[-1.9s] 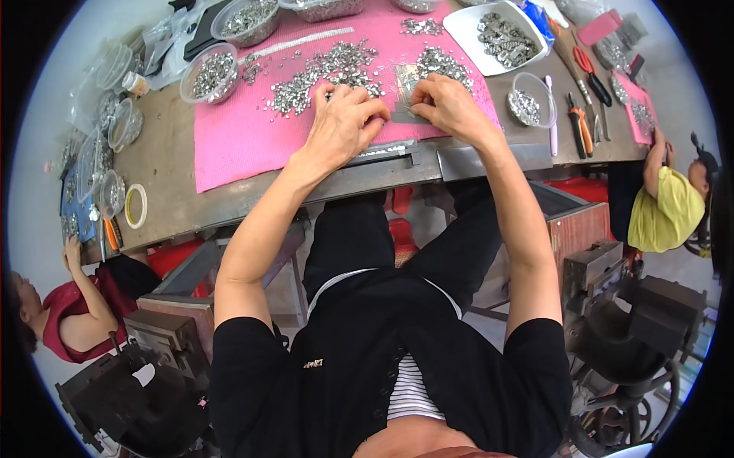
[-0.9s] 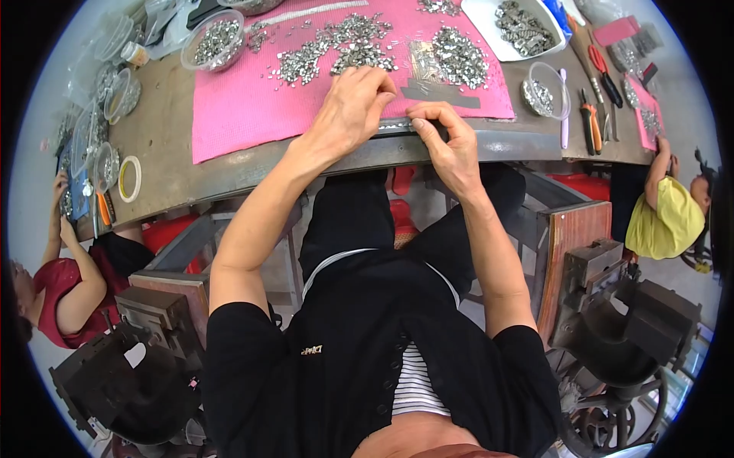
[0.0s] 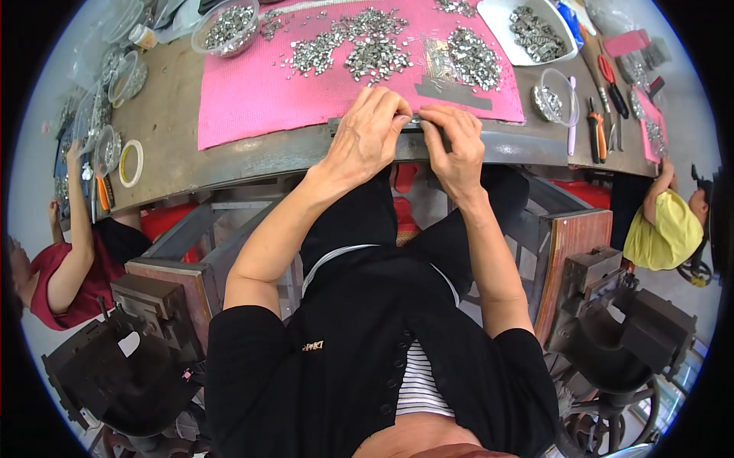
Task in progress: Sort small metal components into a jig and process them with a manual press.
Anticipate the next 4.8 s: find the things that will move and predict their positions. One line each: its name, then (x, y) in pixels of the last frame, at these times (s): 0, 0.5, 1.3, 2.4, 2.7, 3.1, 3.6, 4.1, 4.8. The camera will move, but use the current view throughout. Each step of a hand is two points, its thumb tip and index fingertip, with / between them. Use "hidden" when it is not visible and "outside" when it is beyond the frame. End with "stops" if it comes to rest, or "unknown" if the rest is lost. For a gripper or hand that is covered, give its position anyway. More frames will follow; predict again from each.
left hand: (403, 116)/(402, 111) (402, 116)/(406, 108) (422, 70)/(420, 63) (401, 115)/(397, 111) (398, 114)/(395, 110) (397, 114)/(395, 110) (399, 115)/(395, 111) (404, 119)/(400, 112) (393, 119)/(390, 114)
right hand: (428, 123)/(427, 112) (436, 121)/(434, 107) (444, 113)/(438, 103) (421, 119)/(426, 114) unknown

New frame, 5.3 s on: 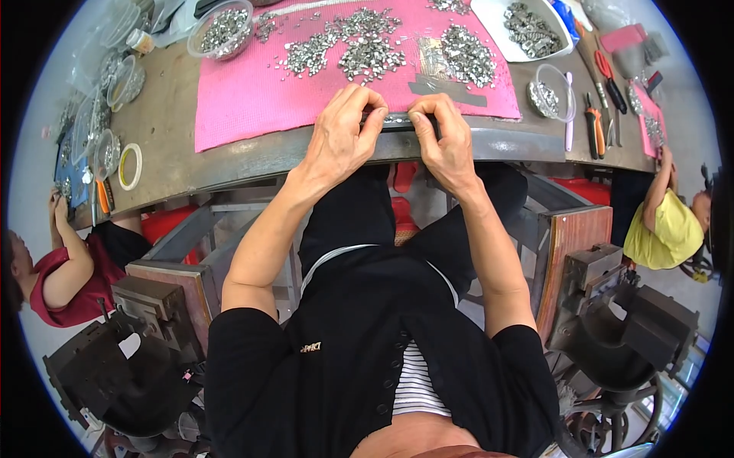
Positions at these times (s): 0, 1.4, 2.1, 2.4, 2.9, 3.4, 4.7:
left hand: (382, 110)/(377, 105) (398, 141)/(401, 130) (376, 133)/(373, 126) (374, 133)/(373, 125) (374, 131)/(372, 124) (398, 116)/(404, 117) (401, 123)/(409, 113)

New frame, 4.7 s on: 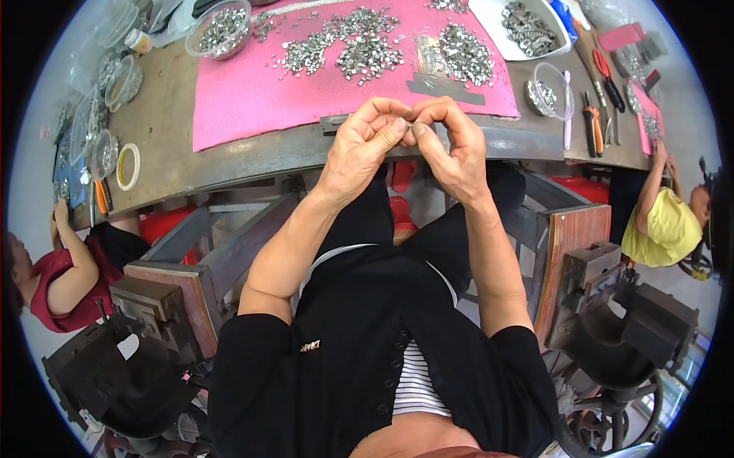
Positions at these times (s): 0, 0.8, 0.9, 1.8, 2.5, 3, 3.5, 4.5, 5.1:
left hand: (399, 122)/(407, 112) (401, 132)/(410, 121) (402, 132)/(410, 122) (397, 131)/(402, 120) (365, 131)/(370, 121) (291, 79)/(294, 60) (315, 45)/(314, 40) (331, 89)/(330, 84) (332, 93)/(328, 86)
right hand: (416, 127)/(419, 124) (418, 137)/(424, 132) (418, 137)/(424, 132) (415, 137)/(417, 128) (416, 118)/(414, 111) (421, 120)/(418, 106) (333, 24)/(331, 19) (387, 87)/(380, 80) (382, 88)/(383, 82)

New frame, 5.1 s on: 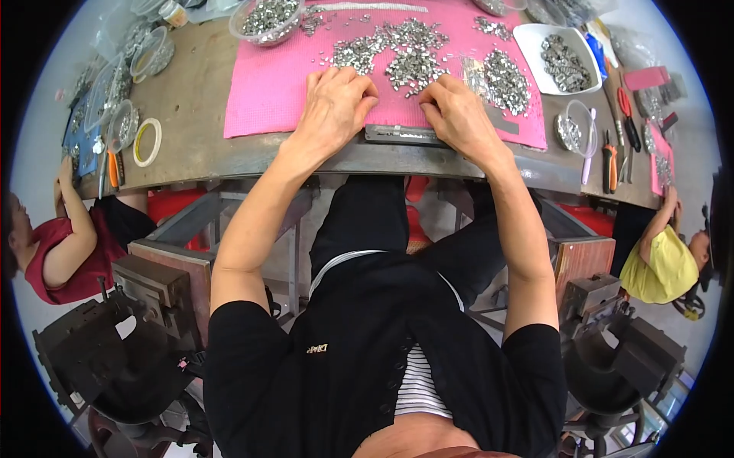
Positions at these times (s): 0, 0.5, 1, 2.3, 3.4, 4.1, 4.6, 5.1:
left hand: (374, 99)/(371, 92) (395, 130)/(395, 122) (397, 135)/(398, 126) (349, 61)/(347, 58) (402, 123)/(400, 117) (410, 136)/(411, 129) (412, 135)/(412, 129) (386, 101)/(389, 93)
right hand: (424, 103)/(425, 96) (417, 133)/(418, 127) (416, 135)/(419, 129) (376, 40)/(375, 34) (420, 112)/(421, 106) (426, 111)/(428, 105) (430, 131)/(434, 126) (429, 138)/(430, 132)

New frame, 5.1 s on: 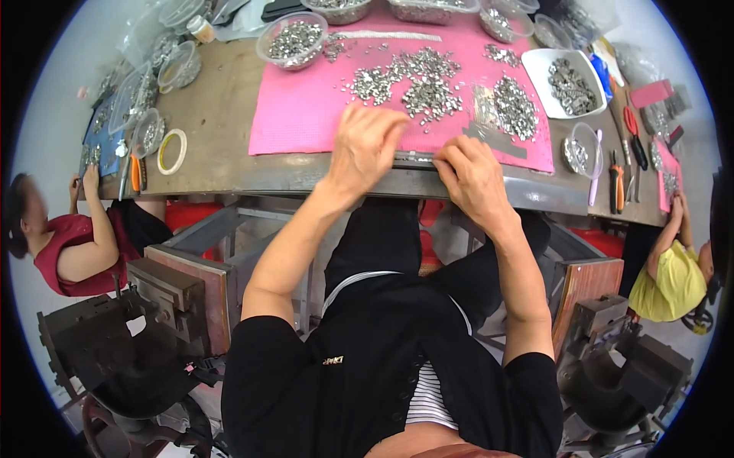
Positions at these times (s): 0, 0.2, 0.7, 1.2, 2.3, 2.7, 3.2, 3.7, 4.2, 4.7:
long dark metal jig: (427, 161) (429, 161) (430, 163) (430, 159) (434, 161) (434, 161) (441, 161) (428, 161) (438, 162) (593, 302)
left hand: (401, 127)/(404, 119) (379, 77)/(379, 70) (385, 73)/(381, 70) (377, 81)/(381, 74) (386, 130)/(384, 125) (412, 140)/(409, 132) (437, 158)/(437, 152) (420, 170)/(420, 138) (397, 164)/(392, 140) (590, 269)/(605, 258)
right hand: (441, 163)/(442, 157) (439, 154)/(438, 149) (426, 128)/(430, 125) (444, 155)/(445, 152) (387, 71)/(392, 67) (454, 135)/(458, 128) (456, 135)/(458, 128) (448, 159)/(451, 155) (474, 187)/(484, 155) (578, 336)/(593, 336)

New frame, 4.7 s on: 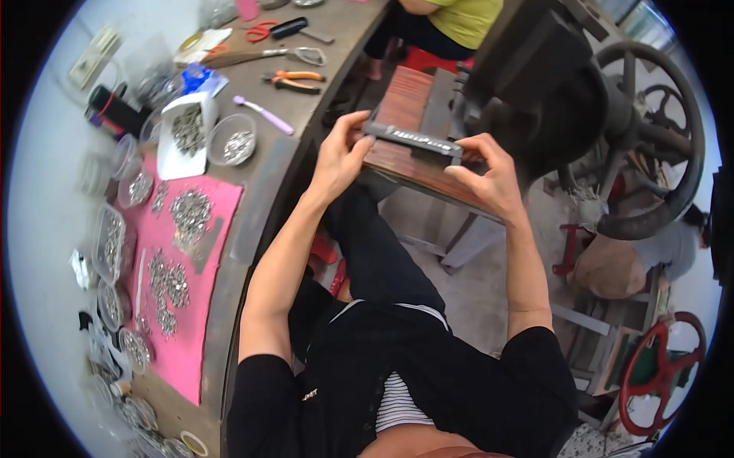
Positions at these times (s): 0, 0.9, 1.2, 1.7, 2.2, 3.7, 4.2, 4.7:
long dark metal jig: (413, 140) (460, 125) (461, 126) (463, 120) (455, 110) (466, 125) (460, 133) (262, 252)
left hand: (370, 140)/(364, 115) (468, 158)/(450, 107) (467, 169)/(451, 111) (476, 161)/(464, 105) (475, 154)/(461, 102) (450, 91)/(459, 66) (453, 143)/(454, 127) (257, 272)/(242, 262)
right hand: (445, 172)/(455, 147) (638, 240)/(647, 246) (657, 203)/(660, 211) (695, 144)/(692, 155) (659, 200)/(663, 205) unknown

